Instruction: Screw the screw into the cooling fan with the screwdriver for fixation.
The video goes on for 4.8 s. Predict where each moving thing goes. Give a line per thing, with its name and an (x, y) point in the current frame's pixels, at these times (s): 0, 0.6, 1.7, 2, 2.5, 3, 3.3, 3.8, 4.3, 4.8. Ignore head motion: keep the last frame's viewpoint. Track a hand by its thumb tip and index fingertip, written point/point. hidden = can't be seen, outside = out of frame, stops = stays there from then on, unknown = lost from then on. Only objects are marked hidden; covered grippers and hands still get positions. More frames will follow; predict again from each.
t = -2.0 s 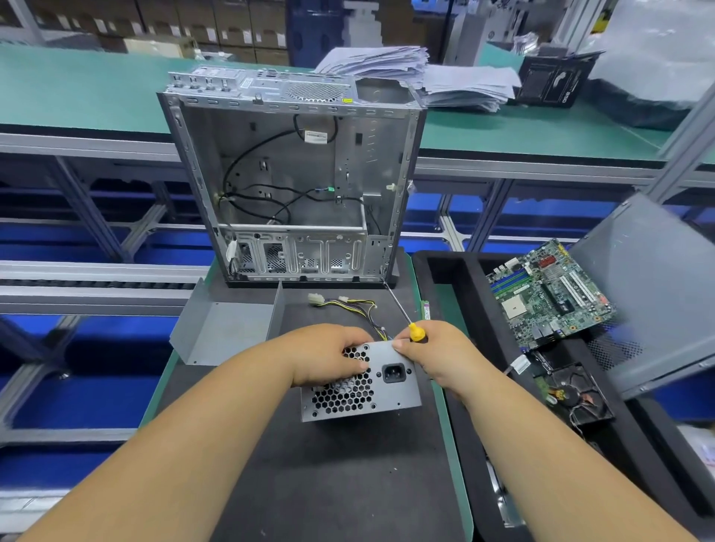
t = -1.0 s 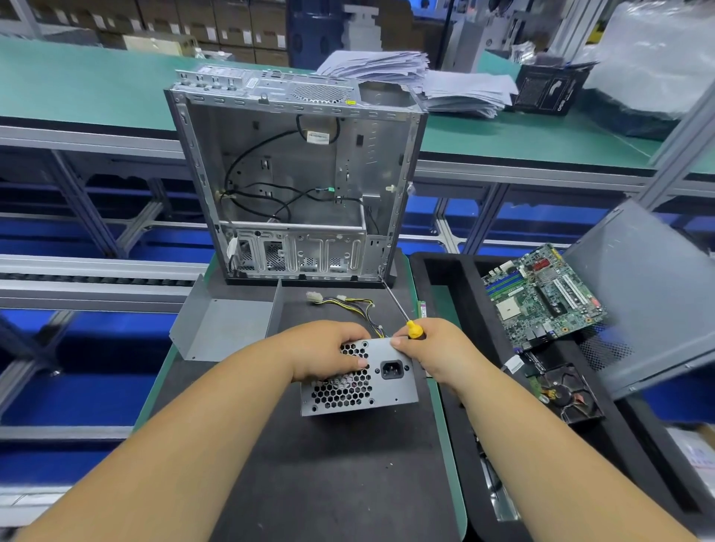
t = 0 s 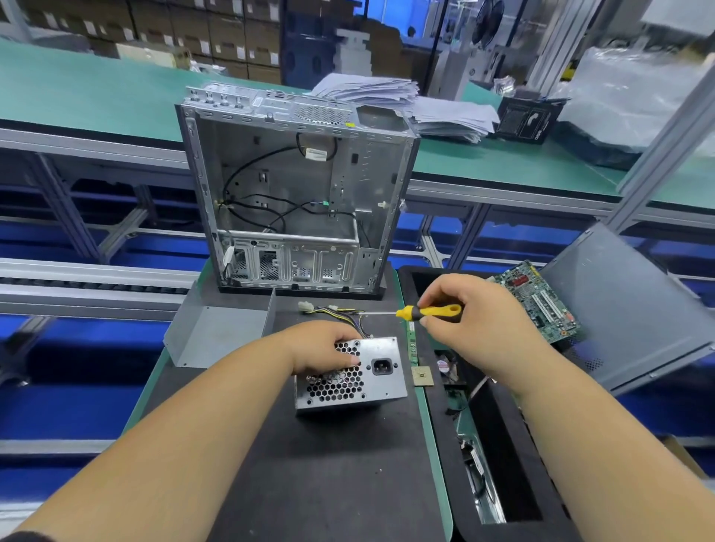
yellow and black screwdriver: (412, 313) (396, 321) (379, 316) (369, 321) (369, 317) stops
left hand: (355, 360)/(365, 352) (356, 359)/(364, 347) (358, 359)/(359, 348) (357, 357)/(346, 352) (357, 357)/(346, 354) (357, 358)/(350, 354) (356, 359)/(361, 347) (356, 357)/(358, 349) (357, 357)/(354, 351) (357, 358)/(359, 348)
right hand: (426, 322)/(422, 316) (406, 323)/(400, 321) (386, 310)/(372, 309) (356, 303)/(376, 293) (355, 294)/(385, 288) (363, 291)/(369, 281) (376, 286)/(381, 277) (366, 284)/(369, 277) (368, 284)/(371, 277) (368, 290)/(361, 273)

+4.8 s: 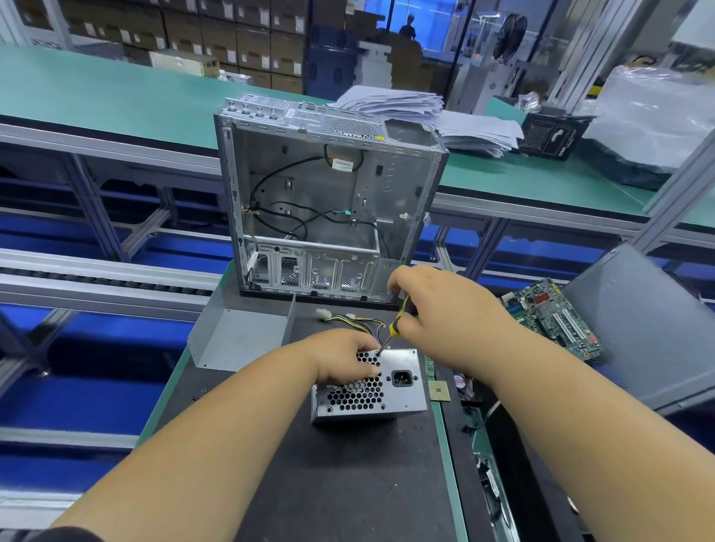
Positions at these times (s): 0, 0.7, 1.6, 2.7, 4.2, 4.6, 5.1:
grey power supply with fan grille: (371, 387) (370, 386) (370, 387) (371, 386) (353, 378) stops
yellow and black screwdriver: (394, 327) (395, 328) (395, 330) (392, 329) (399, 284) (323, 293) (272, 305)
left hand: (377, 369)/(379, 359) (375, 367)/(373, 362) (375, 369)/(372, 364) (377, 368)/(364, 364) (375, 326)/(374, 324) (237, 353)/(246, 351) (192, 419)/(187, 408)
right hand: (396, 303)/(389, 286) (385, 300)/(403, 295) (391, 303)/(391, 294) (394, 313)/(403, 306) (426, 284)/(423, 284) (348, 293)/(343, 295) (297, 302)/(293, 305)

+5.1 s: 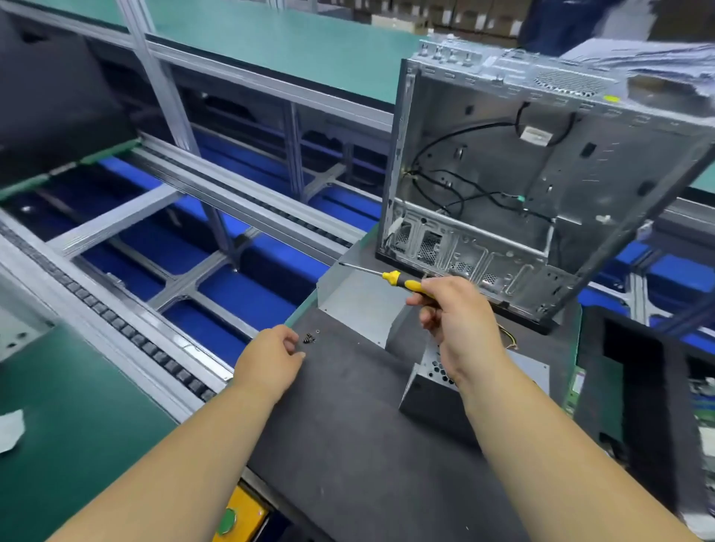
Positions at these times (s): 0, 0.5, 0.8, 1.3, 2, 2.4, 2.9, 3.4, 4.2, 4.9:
grey power supply with fan grille: (445, 393) (445, 393) (445, 393) (445, 393) (445, 393) (445, 393) (445, 393) (470, 386) stops
yellow and black screwdriver: (397, 278) (395, 285) (409, 283) (492, 299) (573, 366) (592, 383) (617, 392) (600, 389) (595, 392) (582, 395)
small black screw: hidden (306, 339) (333, 326) (400, 294) (467, 339) (481, 351) (509, 376) (511, 389) (516, 397) (510, 414)
left hand: (300, 352)/(299, 341) (301, 338)/(306, 337) (318, 325)/(320, 326) (392, 292)/(401, 294) (460, 334)/(469, 335) (472, 347)/(482, 347) (505, 381)/(516, 374) (435, 358)/(414, 373) stops
right hand: (424, 284)/(418, 285) (422, 289)/(419, 289) (439, 283)/(435, 284) (541, 290)/(530, 296) (637, 365)/(621, 370) (659, 387)/(644, 390) (680, 371)/(671, 393) (643, 364)/(654, 391) (631, 365)/(645, 394) (598, 366)/(620, 389)

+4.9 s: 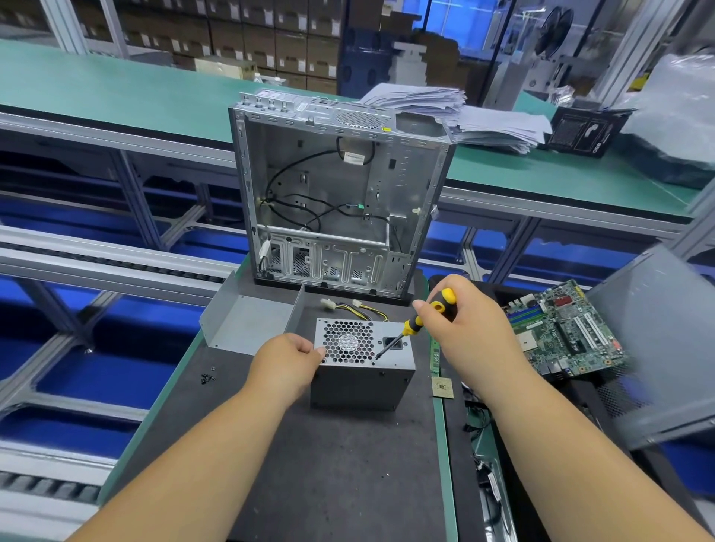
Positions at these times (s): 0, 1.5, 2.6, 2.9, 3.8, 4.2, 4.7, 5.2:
yellow and black screwdriver: (414, 324) (383, 317) (385, 320) (385, 324) (385, 316) stops
left hand: (319, 345)/(312, 362) (375, 362)/(378, 359) stops
right hand: (417, 302)/(432, 311) (380, 300)/(402, 291) (373, 290)/(378, 276) (382, 289)/(388, 283) (375, 294)/(387, 288) (368, 277)/(399, 292) (370, 288)/(394, 285) (379, 298)/(390, 286)

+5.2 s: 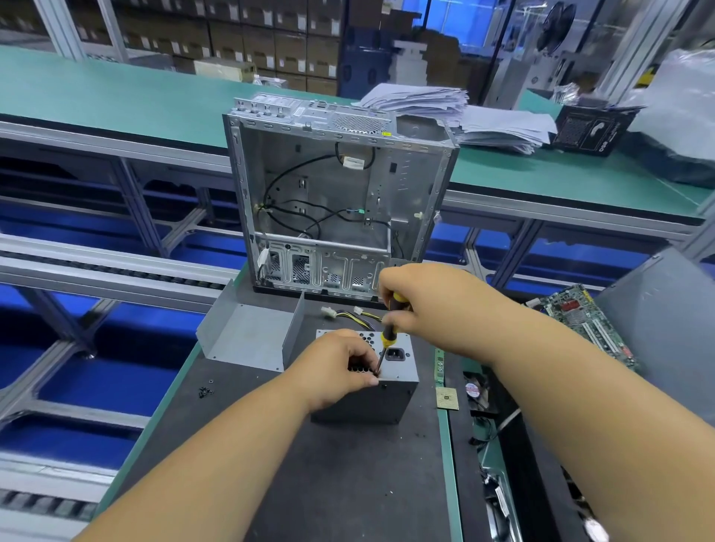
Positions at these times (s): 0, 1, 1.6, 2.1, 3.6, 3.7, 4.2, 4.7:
yellow and black screwdriver: (389, 334) (389, 339) (388, 333) (387, 336) (381, 332) (381, 333) (383, 327) (350, 293)
left hand: (377, 380)/(379, 372) (374, 381)/(378, 371) (322, 337)/(315, 362) (314, 333)/(306, 352) (317, 332)/(308, 356) (317, 333)/(308, 356) (315, 334)/(309, 354) (278, 330)/(285, 346)
right hand: (380, 313)/(392, 301) (371, 296)/(410, 307) (390, 307)/(388, 305) (372, 312)/(402, 304) (370, 314)/(380, 303) (375, 314)/(376, 308) (373, 306)/(382, 302) (370, 276)/(370, 274)

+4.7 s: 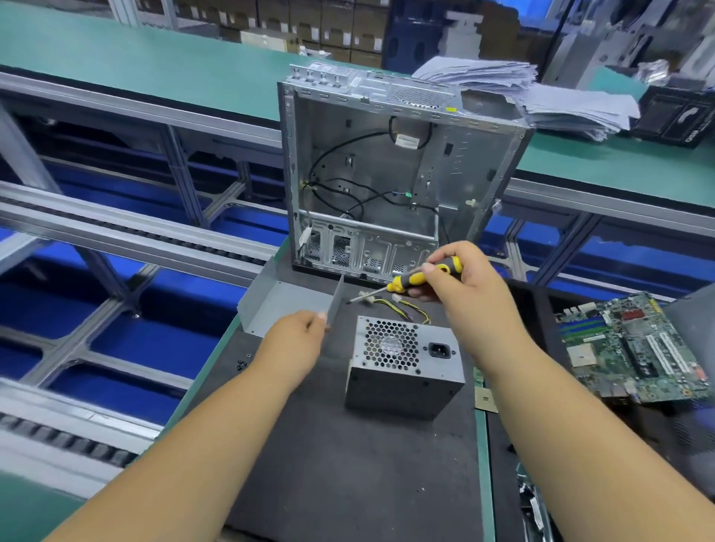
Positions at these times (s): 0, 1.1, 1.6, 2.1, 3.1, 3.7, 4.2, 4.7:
yellow and black screwdriver: (403, 283) (319, 291) (350, 268) (383, 281) (412, 287) (404, 267) (386, 269) (379, 272)
small black screw: hidden (236, 365) (270, 341) (315, 310) (350, 299) (371, 302) (361, 307) (365, 315)
left hand: (319, 312)/(325, 329) (241, 366)/(236, 363) (237, 346)/(238, 340) (310, 307)/(312, 307) (346, 304)/(350, 299) (375, 326)/(373, 309) (376, 330)/(369, 317) (375, 328)/(368, 318)
right hand: (427, 266)/(428, 265) (344, 283)/(344, 277) (377, 264)/(378, 257) (413, 277)/(413, 269) (439, 272)/(443, 271) (409, 248)/(415, 238) (386, 254)/(389, 245) (371, 264)/(380, 252)

